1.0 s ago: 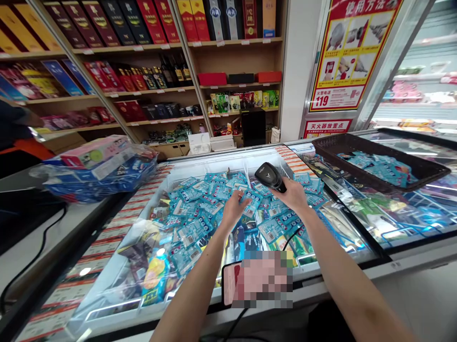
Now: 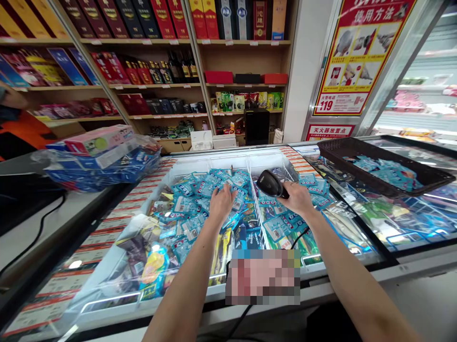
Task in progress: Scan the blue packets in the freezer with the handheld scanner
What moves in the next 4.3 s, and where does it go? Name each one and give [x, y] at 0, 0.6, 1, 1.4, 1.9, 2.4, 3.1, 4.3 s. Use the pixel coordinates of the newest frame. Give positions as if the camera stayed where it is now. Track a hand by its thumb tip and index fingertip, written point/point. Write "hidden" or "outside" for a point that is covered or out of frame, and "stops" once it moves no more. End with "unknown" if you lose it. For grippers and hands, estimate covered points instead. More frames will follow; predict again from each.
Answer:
black handheld barcode scanner: [271, 185] [265, 194] [263, 199] [263, 200] [272, 188] [276, 186] [274, 189] [269, 196]
small blue packet: hidden hidden hidden hidden hidden hidden [257, 203] [248, 191]
left hand: [237, 193]/[232, 189] [228, 184]/[222, 182] [229, 186]/[221, 183] [231, 186]/[223, 183] [228, 188]/[218, 179] [247, 202]/[253, 200] [262, 206]/[254, 198] [243, 196]/[240, 190]
right hand: [278, 195]/[280, 187] [274, 201]/[272, 194] [273, 205]/[269, 198] [272, 207]/[269, 199] [280, 199]/[280, 189] [283, 197]/[286, 189] [281, 199]/[284, 191] [278, 204]/[277, 196]

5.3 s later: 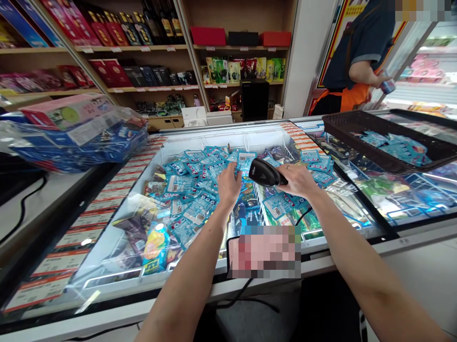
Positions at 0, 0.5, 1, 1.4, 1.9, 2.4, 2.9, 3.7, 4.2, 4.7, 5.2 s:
black handheld barcode scanner: [266, 174] [266, 173] [279, 159] [282, 155] [280, 157] [279, 158] [270, 170] [268, 179] [267, 179] [280, 158] [284, 154]
small blue packet: [245, 162] [246, 163] [213, 167] [211, 172] [211, 172] [211, 172] [211, 172] [211, 172] [211, 172] hidden hidden
small blue packet: hidden hidden hidden [278, 205] [275, 202] [250, 179] [242, 168] [241, 168] [242, 168] [231, 168] [230, 168]
left hand: [240, 172]/[238, 165] [241, 172]/[239, 165] [227, 169]/[220, 158] [237, 172]/[240, 164] [284, 209]/[270, 193] [255, 182]/[248, 173] [242, 170]/[235, 165] [240, 170]/[234, 164] [241, 170]/[235, 165] [232, 170]/[224, 158] [244, 175]/[246, 172]
right hand: [277, 182]/[275, 173] [277, 181]/[275, 173] [286, 170]/[288, 161] [288, 167]/[293, 160] [286, 168]/[290, 161] [285, 170]/[288, 161] [280, 179]/[280, 169] [277, 186]/[275, 178] [277, 185]/[275, 178] [286, 168]/[289, 162] [290, 165]/[294, 159]

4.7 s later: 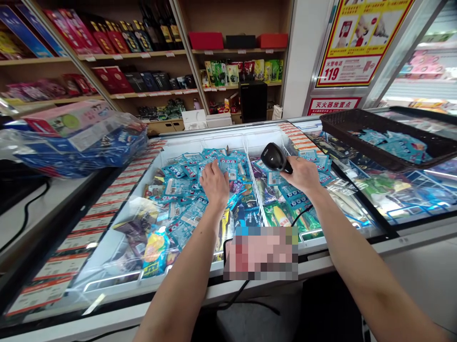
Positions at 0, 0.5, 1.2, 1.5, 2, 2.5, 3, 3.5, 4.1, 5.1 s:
black handheld barcode scanner: [276, 159] [279, 155] [281, 155] [276, 155] [265, 167] [260, 177] [259, 178] [258, 178] [258, 179] [265, 167]
small blue packet: hidden hidden [265, 180] [253, 170] [236, 170] [232, 170] [235, 169] [231, 168] stops
left hand: [228, 172]/[220, 160] [241, 177]/[243, 174] [277, 183]/[265, 185] [249, 169]/[244, 170] [229, 171]/[228, 163] [222, 170]/[223, 163] [231, 173]/[226, 160] [223, 170]/[221, 161] [226, 171]/[223, 163] [249, 184]/[251, 180]
right hand: [282, 169]/[286, 163] [286, 166]/[291, 159] [286, 165]/[291, 159] [282, 168]/[286, 160] [276, 176]/[274, 165] [272, 182]/[267, 174] [270, 183]/[266, 174] [270, 183]/[265, 174] [268, 185]/[265, 176] [276, 175]/[274, 165]

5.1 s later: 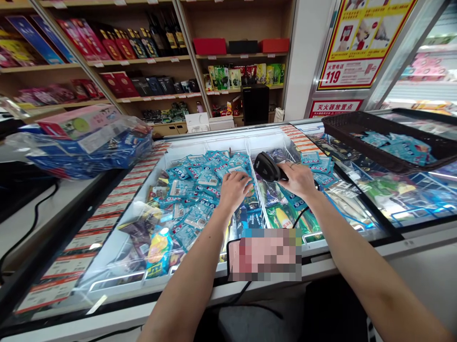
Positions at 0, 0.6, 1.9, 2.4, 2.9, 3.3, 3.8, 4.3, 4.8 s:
black handheld barcode scanner: [268, 168] [282, 156] [271, 169] [267, 174] [267, 174] [267, 173] [267, 173] [283, 155] [285, 152]
small blue packet: hidden hidden [248, 165] [248, 165] [249, 166] [248, 166] [248, 166] [233, 170] hidden
left hand: [252, 185]/[254, 182] [251, 181]/[253, 179] [247, 171]/[241, 159] [245, 171]/[241, 163] [245, 171]/[241, 163] [245, 171]/[241, 163] [244, 170]/[241, 163] [246, 171]/[241, 158] [284, 201]/[292, 190]
right hand: [279, 177]/[277, 167] [288, 167]/[291, 158] [280, 176]/[279, 166] [277, 180]/[276, 171] [277, 181]/[275, 171] [276, 181]/[276, 171] [277, 180]/[275, 171] [289, 166]/[293, 157] [292, 164]/[296, 155]

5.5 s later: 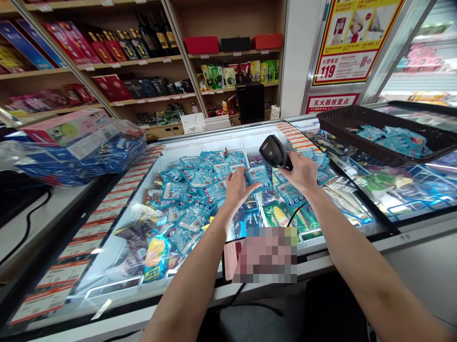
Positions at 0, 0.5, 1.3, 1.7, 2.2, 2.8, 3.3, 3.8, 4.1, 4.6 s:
black handheld barcode scanner: [275, 153] [267, 162] [262, 171] [261, 172] [261, 173] [262, 170] [263, 161] [282, 141] [301, 158] [318, 174]
small blue packet: [258, 177] [241, 167] [241, 166] [241, 165] [241, 166] [241, 166] [237, 172] hidden hidden hidden
left hand: [260, 184]/[249, 170] [242, 173]/[233, 161] [243, 173]/[237, 165] [243, 173]/[237, 164] [243, 173]/[237, 165] [243, 173]/[235, 163] [242, 173]/[237, 162] [243, 174]/[243, 165] [252, 179]/[255, 170] [299, 205]/[287, 180]
right hand: [282, 164]/[285, 156] [275, 172]/[277, 162] [272, 178]/[271, 167] [271, 179]/[271, 169] [271, 180]/[270, 170] [272, 179]/[271, 169] [272, 172]/[273, 162] [283, 159]/[288, 152] [303, 176]/[307, 171] [320, 189]/[324, 186]

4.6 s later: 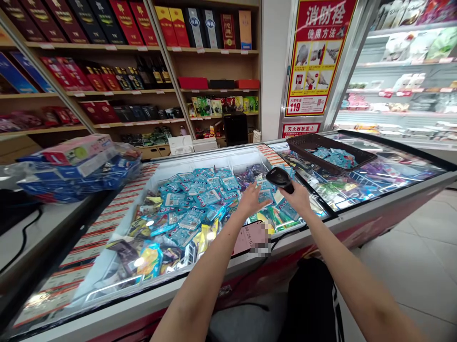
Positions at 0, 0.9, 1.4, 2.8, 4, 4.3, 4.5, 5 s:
black handheld barcode scanner: [280, 180] [283, 179] [279, 179] [253, 199] [259, 194] [259, 194] [258, 196] [254, 199]
small blue packet: [265, 196] [257, 179] [257, 176] hidden [215, 181] hidden hidden hidden
left hand: [271, 202]/[262, 186] [271, 190]/[263, 185] [253, 175]/[250, 177] unknown
right hand: [281, 189]/[285, 187] [284, 186]/[288, 188] [281, 188]/[285, 189] [263, 208]/[262, 197] [266, 202]/[266, 194] [266, 202]/[267, 194] [266, 203]/[267, 195] [263, 209]/[262, 197]

